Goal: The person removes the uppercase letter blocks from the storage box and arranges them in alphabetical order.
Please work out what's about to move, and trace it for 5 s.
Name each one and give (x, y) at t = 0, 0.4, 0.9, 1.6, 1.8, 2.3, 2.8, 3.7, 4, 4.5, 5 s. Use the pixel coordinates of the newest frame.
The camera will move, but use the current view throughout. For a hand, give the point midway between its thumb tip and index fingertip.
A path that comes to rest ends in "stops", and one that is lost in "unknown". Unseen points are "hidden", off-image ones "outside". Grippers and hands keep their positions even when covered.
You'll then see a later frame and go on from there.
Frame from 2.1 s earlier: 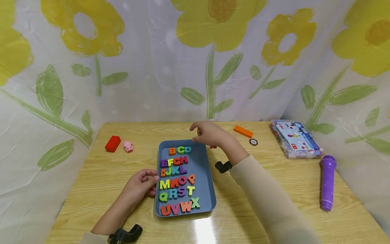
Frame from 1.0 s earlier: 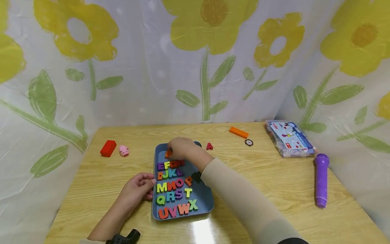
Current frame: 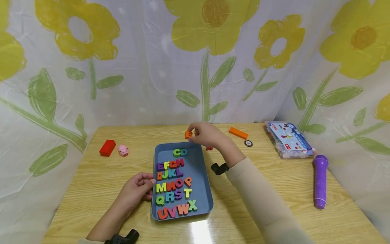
orange letter B block: (188, 135) (217, 139) (217, 146) stops
green letter C block: (177, 152) (177, 152) (177, 152) (177, 152) (177, 152) (177, 152) (176, 153) (198, 132) (221, 137) (223, 145) (224, 145)
right hand: (184, 136) (211, 140) (212, 147) (212, 147) (213, 140) (177, 145) (172, 153) (194, 134) (216, 139) (219, 146) (219, 146)

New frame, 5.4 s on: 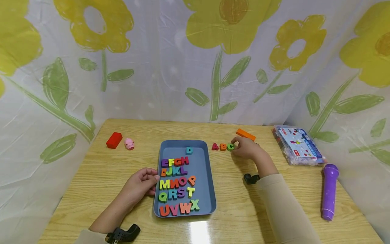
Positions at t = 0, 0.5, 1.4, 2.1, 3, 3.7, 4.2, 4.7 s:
teal letter D block: (189, 150) (189, 150) (189, 151) (198, 140) (239, 146) stops
right hand: (226, 146) (196, 140) (184, 151) (194, 141) (232, 147) (229, 140) (181, 142) (161, 160)

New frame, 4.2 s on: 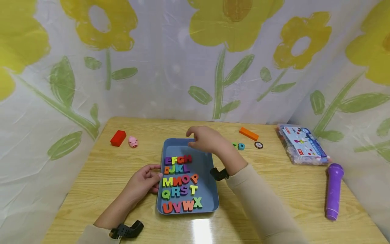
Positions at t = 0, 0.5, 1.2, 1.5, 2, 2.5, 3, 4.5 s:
purple letter E block: (168, 161) (168, 161) (168, 159) (176, 146) (217, 143) (219, 153) stops
right hand: (184, 140) (164, 158) (163, 158) (173, 147) (212, 146) (215, 154) (214, 154) (170, 159)

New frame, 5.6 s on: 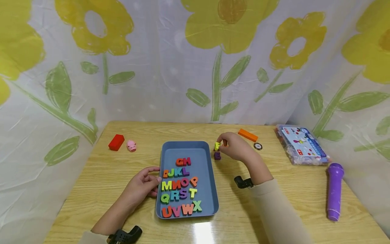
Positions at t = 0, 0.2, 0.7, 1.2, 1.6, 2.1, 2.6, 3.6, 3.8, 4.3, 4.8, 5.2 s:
yellow letter F block: (217, 146) (226, 154) stops
red-orange letter G block: (180, 162) (180, 162) (180, 162) (180, 162) (180, 162) (180, 162) (179, 161) (226, 142) (233, 150) (233, 155) stops
right hand: (213, 145) (221, 152) (222, 154) (223, 154) (210, 145) (173, 156) (175, 162) (219, 144) (227, 151) (228, 156) (228, 156) (217, 146)

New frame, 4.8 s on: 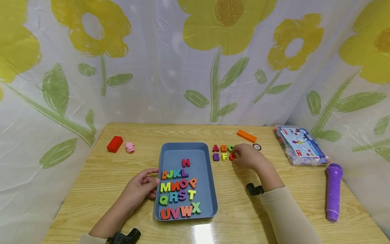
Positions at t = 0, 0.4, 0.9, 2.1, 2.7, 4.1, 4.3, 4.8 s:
crimson letter H block: (186, 163) (186, 163) (186, 163) (212, 145) (242, 157) hidden (242, 158) (242, 158)
right hand: (226, 157) (215, 147) (182, 157) (209, 146) (238, 157) (197, 147) (168, 158) (161, 175)

